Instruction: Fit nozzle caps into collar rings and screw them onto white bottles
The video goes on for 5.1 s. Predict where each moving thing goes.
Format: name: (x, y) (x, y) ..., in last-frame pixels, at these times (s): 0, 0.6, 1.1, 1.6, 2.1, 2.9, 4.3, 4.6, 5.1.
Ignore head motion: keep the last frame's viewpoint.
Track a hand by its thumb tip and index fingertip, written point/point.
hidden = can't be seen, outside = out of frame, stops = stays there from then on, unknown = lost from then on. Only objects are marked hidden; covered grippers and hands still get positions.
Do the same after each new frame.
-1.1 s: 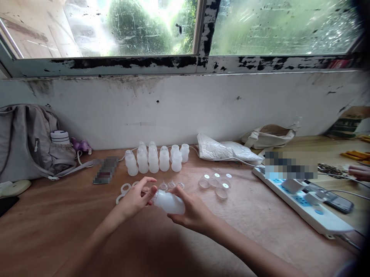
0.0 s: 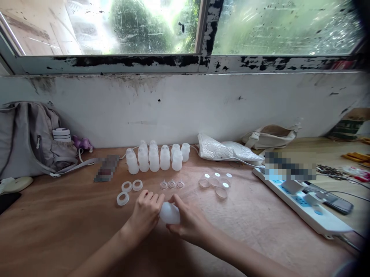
white plastic bottle: (169, 213) (175, 233) (172, 197) (163, 195) (155, 190) (155, 190) (159, 198) (162, 206) (162, 212)
collar ring with nozzle: hidden hidden (173, 175) (175, 181) (169, 186) (170, 184) (175, 196) (179, 208) (180, 213)
clear dome cap: (204, 182) (204, 182) (204, 182) (204, 182) (192, 169) (177, 182) (182, 196) (186, 209) (187, 214)
left hand: (155, 209)/(160, 208) (156, 202)/(164, 204) (162, 194)/(164, 184) (163, 193)/(165, 187) (150, 185)/(151, 185) (149, 185)/(151, 186) (155, 190)/(155, 191) (159, 200)/(159, 198) (158, 207)/(158, 202)
right hand: (173, 226)/(170, 208) (168, 222)/(162, 218) (174, 191)/(168, 187) (199, 178)/(197, 171) (197, 173)/(194, 167) (183, 187)/(181, 181) (183, 180)/(176, 186) (181, 187)/(176, 199) (177, 197)/(177, 204)

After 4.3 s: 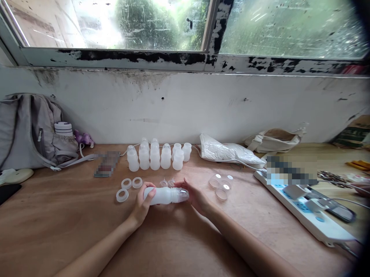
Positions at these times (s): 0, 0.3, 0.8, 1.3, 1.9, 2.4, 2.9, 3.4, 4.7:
white plastic bottle: (159, 196) (161, 205) (161, 210) (156, 193) (175, 126) (165, 146) stops
collar ring with nozzle: (175, 195) (179, 208) (180, 213) (172, 189) (186, 126) hidden hidden hidden hidden
clear dome cap: (183, 195) (186, 209) (186, 214) (178, 189) (191, 126) (180, 132) (172, 137) (165, 140) (165, 140)
white collar ring: (137, 182) (137, 182) (137, 182) (137, 182) (137, 182) (137, 182) (137, 182) (137, 182) (163, 195)
clear nozzle: (181, 184) (181, 184) (181, 184) (181, 184) (181, 184) (181, 184) (181, 184) (181, 184) (167, 198)
left hand: (155, 189)/(155, 189) (159, 198)/(158, 197) (157, 206)/(157, 201) (152, 185)/(153, 187) (155, 186)/(154, 182) (157, 188)/(159, 188) (159, 191)/(160, 190) (154, 193)/(160, 187) (164, 201)/(164, 189)
right hand: (184, 179)/(177, 185) (181, 186)/(176, 198) (177, 196)/(177, 204) (178, 181)/(178, 186) (187, 124)/(191, 120) (163, 139)/(165, 137) (163, 139)/(164, 140) (175, 150)/(173, 145) (172, 205)/(164, 194)

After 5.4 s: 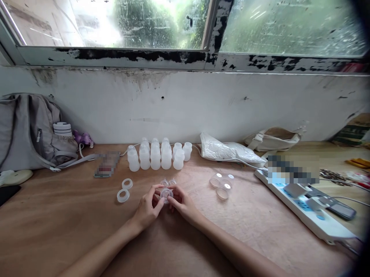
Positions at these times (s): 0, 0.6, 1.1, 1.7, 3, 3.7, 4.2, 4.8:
white collar ring: (166, 195) (166, 198) (166, 198) (166, 199) (161, 196) (158, 198) (161, 199) (159, 188)
clear nozzle: (167, 196) (166, 198) (166, 198) (166, 199) (165, 197) (165, 197) (164, 197) (164, 187)
left hand: (164, 200)/(165, 188) (163, 200)/(165, 194) (164, 193)/(165, 193) (165, 194)/(164, 197) (159, 192)/(165, 190) (164, 202)/(162, 195) (164, 200)/(165, 193) (156, 188)/(157, 189)
right hand: (167, 197)/(167, 191) (168, 200)/(166, 196) (167, 193)/(167, 196) (166, 194)/(167, 199) (168, 194)/(169, 194) (168, 195)/(169, 198) (177, 187)/(175, 188) (176, 166)/(182, 161)

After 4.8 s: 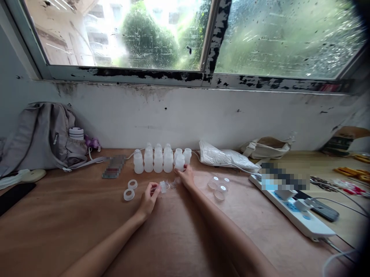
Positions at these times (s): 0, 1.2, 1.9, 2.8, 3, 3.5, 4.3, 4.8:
white collar ring: (162, 187) (166, 188) (166, 188) (166, 192) (168, 193) (165, 191) (168, 199) (168, 204)
clear nozzle: (167, 186) (161, 188) (160, 188) (161, 192) (163, 193) (159, 191) (163, 201) (164, 205)
white plastic bottle: (180, 162) (181, 188) (181, 187) (181, 191) (182, 192) (180, 190) (182, 195) (184, 202)
left hand: (160, 187)/(160, 188) (162, 186)/(162, 186) (163, 189)/(162, 186) (164, 190)/(162, 187) (164, 194)/(163, 191) (165, 192)/(165, 188) (169, 205)/(170, 193) (175, 214)/(175, 199)
right hand: (177, 169)/(183, 165) (185, 196)/(185, 185) (185, 195)/(186, 181) (190, 186)/(185, 190) (191, 185)/(189, 194) (191, 191)/(186, 184) (190, 189)/(188, 195) (191, 202)/(187, 197)

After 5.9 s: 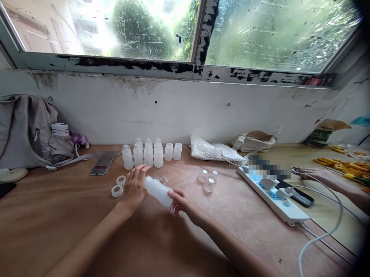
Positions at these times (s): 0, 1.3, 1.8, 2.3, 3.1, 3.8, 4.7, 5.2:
white collar ring: (147, 182) (153, 189) (158, 190) (158, 193) (165, 184) (174, 153) (168, 149) (168, 149)
clear nozzle: hidden (161, 186) (164, 191) (165, 196) (171, 181) hidden hidden hidden
white plastic bottle: (160, 192) (140, 198) (144, 195) (144, 197) (154, 196) (171, 161) (167, 157) (167, 157)
clear dome cap: (208, 186) (172, 180) (165, 190) (164, 195) (170, 181) (176, 148) (168, 145) (168, 145)
white collar ring: (117, 190) (117, 190) (117, 190) (117, 190) (117, 190) (117, 190) (137, 190) (160, 203)
left hand: (142, 184)/(150, 169) (141, 195)/(141, 188) (146, 193)/(144, 187) (146, 196)/(142, 195) (155, 208)/(154, 189) (142, 197)/(145, 190) (141, 191)/(141, 184) (154, 191)/(153, 186)
right hand: (168, 191)/(167, 197) (178, 176)/(178, 176) (168, 188)/(165, 186) (167, 193)/(165, 193) (165, 191)/(162, 186) (171, 162)/(176, 156) (165, 182)/(164, 177) (164, 186)/(159, 181)

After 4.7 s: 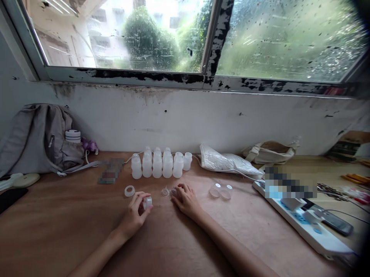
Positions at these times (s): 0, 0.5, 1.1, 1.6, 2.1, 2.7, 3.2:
white collar ring: (147, 203) (171, 220) (167, 210) (161, 208) (164, 205) stops
clear nozzle: (173, 192) (175, 197) (184, 192) (167, 206) stops
left hand: (151, 205)/(151, 196) (165, 206)/(164, 199) (174, 218)/(171, 201) (169, 213)/(165, 198) (170, 213)/(164, 195) (165, 206)/(165, 201) (165, 207)/(166, 202)
right hand: (175, 195)/(174, 189) (175, 200)/(169, 194) (181, 192)/(180, 186) (168, 210)/(165, 203) (168, 202)/(165, 199) (169, 206)/(166, 202) (170, 207)/(165, 201)

